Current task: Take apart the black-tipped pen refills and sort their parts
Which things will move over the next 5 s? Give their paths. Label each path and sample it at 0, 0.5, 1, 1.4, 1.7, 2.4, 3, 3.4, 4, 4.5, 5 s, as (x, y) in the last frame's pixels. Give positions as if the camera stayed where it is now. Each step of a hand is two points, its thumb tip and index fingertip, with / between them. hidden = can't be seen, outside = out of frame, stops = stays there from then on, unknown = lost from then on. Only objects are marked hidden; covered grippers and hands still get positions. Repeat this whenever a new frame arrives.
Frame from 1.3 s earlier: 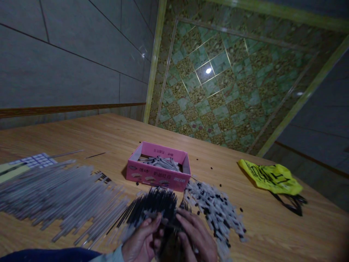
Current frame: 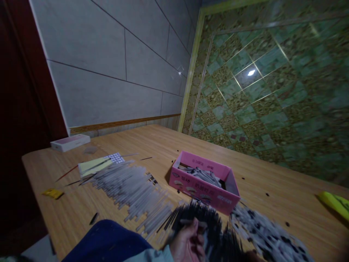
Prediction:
translucent pen barrel: (193, 223) (193, 222) (194, 225) (198, 230) (198, 230) (196, 230) (197, 231) (197, 230) (197, 230) (192, 220) (189, 218)
thin black pen refill: hidden (237, 252) (233, 244) (230, 247) (223, 248) hidden hidden hidden hidden hidden hidden
left hand: (198, 218)/(197, 224) (196, 219)/(198, 223) (200, 227)/(199, 226) (207, 234)/(201, 232) (208, 232)/(202, 234) (210, 234)/(202, 237) (212, 236)/(204, 241) (213, 238)/(204, 242) (214, 239)/(205, 242) (200, 222)/(197, 225) (197, 220)/(195, 223)

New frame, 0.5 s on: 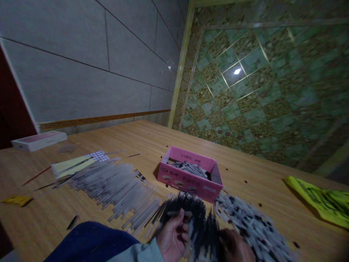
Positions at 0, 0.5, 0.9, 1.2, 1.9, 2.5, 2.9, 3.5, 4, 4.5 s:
translucent pen barrel: (179, 213) (181, 216) (184, 220) (184, 220) (183, 220) (183, 221) (183, 220) (183, 220) (178, 212) (176, 210)
thin black pen refill: (219, 234) (215, 228) (212, 231) (206, 233) hidden hidden hidden hidden hidden hidden
left hand: (183, 210)/(184, 214) (186, 217)/(185, 216) (192, 223)/(187, 221) (193, 221)/(188, 223) (195, 222)/(187, 226) (196, 224)/(189, 229) (197, 226)/(189, 230) (198, 227)/(190, 230) (186, 212)/(184, 216) (183, 211)/(181, 214)
right hand: (223, 238)/(219, 238) (214, 233)/(210, 226) (214, 231)/(209, 226) (208, 237)/(208, 233) (208, 240)/(207, 239) (206, 239)/(205, 237) (205, 239)/(206, 251) (203, 240)/(203, 248) (237, 232)/(197, 237) (240, 231)/(204, 227)

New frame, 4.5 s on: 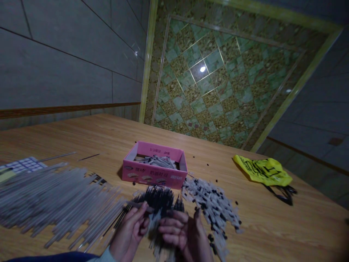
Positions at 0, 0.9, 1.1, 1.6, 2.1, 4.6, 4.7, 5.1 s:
translucent pen barrel: (140, 207) (142, 205) (143, 205) (146, 209) (157, 220) (178, 247) (177, 240) (176, 169)
translucent pen cap: hidden hidden hidden (173, 217) hidden (185, 229) (181, 225) hidden
left hand: (148, 205)/(147, 208) (144, 204)/(150, 201) (145, 204)/(151, 201) (149, 208)/(154, 204) (163, 222)/(165, 209) unknown
right hand: (197, 208)/(168, 214) outside outside (175, 219)/(174, 217) unknown

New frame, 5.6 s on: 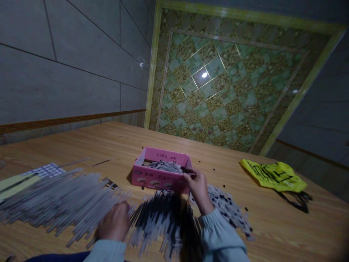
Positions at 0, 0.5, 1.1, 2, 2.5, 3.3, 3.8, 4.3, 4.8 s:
translucent pen barrel: (130, 211) (147, 203) (154, 208) (158, 211) (162, 215) (149, 203) (158, 210) (160, 212) (160, 214)
thin black pen refill: hidden hidden (201, 210) (197, 219) (191, 221) hidden hidden hidden hidden
small black pen tip: hidden hidden hidden hidden hidden hidden (187, 209) (179, 217) (179, 217)
left hand: (124, 211)/(129, 211) (145, 198)/(144, 199) (157, 208)/(156, 206) (162, 210)/(160, 212) (164, 214)/(162, 214) (148, 209)/(150, 203) (158, 212)/(157, 209) (164, 212)/(159, 211) (165, 211)/(159, 212)
right hand: (184, 174)/(183, 172) (191, 245)/(183, 241) (201, 209)/(204, 200) (197, 221)/(197, 218) (190, 222)/(188, 215) (206, 214)/(202, 216) (188, 210)/(187, 206) (182, 218)/(184, 215) (181, 220)/(180, 219)

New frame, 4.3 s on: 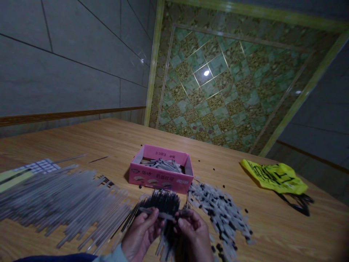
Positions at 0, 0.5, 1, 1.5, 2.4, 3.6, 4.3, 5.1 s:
right hand: (179, 220)/(182, 216) (179, 222)/(178, 221) (179, 222)/(177, 221) (178, 221)/(177, 216) (176, 223)/(177, 238) (207, 224)/(206, 229) (205, 225)/(205, 231) (172, 232)/(172, 229)

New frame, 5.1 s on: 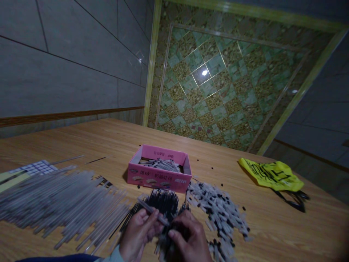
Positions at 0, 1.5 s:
translucent pen barrel: (154, 212) (176, 222)
translucent pen cap: (171, 229) (188, 217)
left hand: (161, 211)/(157, 213) (165, 228)/(172, 229)
right hand: (171, 230)/(170, 228) (191, 216)/(187, 213)

